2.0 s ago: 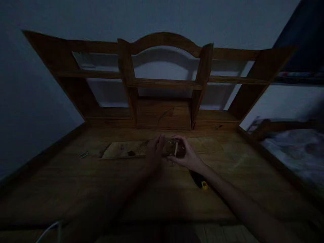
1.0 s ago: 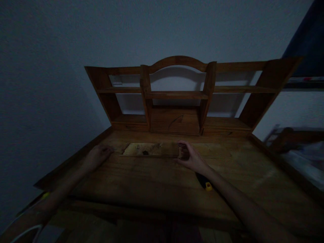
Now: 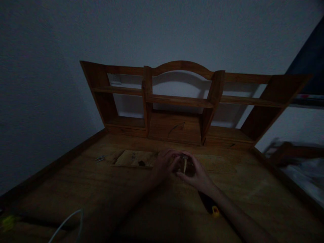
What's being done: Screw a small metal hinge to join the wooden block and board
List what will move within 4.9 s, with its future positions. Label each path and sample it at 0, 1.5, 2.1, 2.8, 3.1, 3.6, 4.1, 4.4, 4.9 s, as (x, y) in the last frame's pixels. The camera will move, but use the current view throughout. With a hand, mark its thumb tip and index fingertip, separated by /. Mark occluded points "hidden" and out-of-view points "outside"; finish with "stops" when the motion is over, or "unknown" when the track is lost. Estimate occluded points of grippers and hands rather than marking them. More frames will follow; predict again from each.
left hand: (178, 158)/(180, 155) (177, 157)/(179, 162) (176, 157)/(178, 161) (177, 157)/(178, 161) (176, 157)/(178, 161) (178, 159)/(178, 160) (177, 158)/(177, 163) (177, 158)/(178, 160) (178, 159)/(178, 161)
right hand: (178, 173)/(182, 153) (177, 180)/(179, 156) stops

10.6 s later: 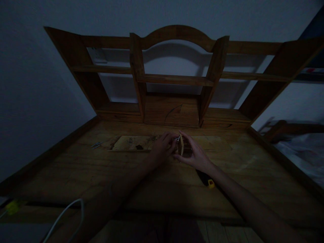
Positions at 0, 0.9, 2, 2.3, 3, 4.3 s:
small wooden block: (182, 145) (180, 143) (190, 142) (190, 146) (188, 148) (191, 147)
right hand: (175, 157)/(179, 132) (175, 156)/(180, 130) (185, 146)/(182, 131) (187, 148)/(182, 136) (188, 147)/(176, 138) (191, 147)/(182, 136)

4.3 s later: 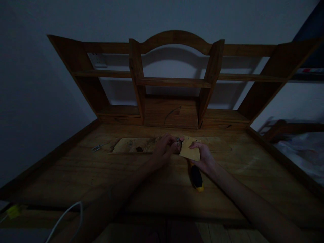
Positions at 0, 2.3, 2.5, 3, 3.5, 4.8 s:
small metal hinge: (178, 142) (172, 143) (171, 143) (170, 143) (173, 143) (172, 145)
left hand: (177, 143)/(176, 144) (176, 145)/(174, 141) (175, 143)/(174, 140) (173, 141)/(172, 140) unknown
right hand: (190, 148)/(181, 137) (186, 156)/(179, 149) (185, 156)/(178, 148) (183, 152)/(176, 144) stops

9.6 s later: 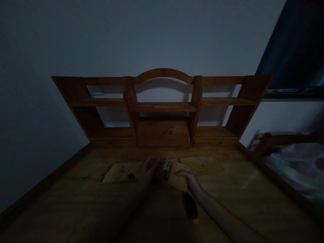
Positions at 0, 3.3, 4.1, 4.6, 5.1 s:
small wooden block: (178, 176) (74, 180) stops
small metal hinge: (168, 167) (82, 183) stops
long wooden board: (160, 169) (160, 169) (160, 169) (160, 169) (153, 179)
black and yellow screwdriver: (189, 202) (189, 202) (189, 202) (186, 189) (189, 191)
left hand: (161, 159)/(159, 161) (63, 186)/(68, 189) (141, 181)/(146, 166) (152, 180)/(155, 159) (145, 194)/(148, 169)
right hand: (176, 174)/(169, 170) (119, 141)/(122, 145) unknown

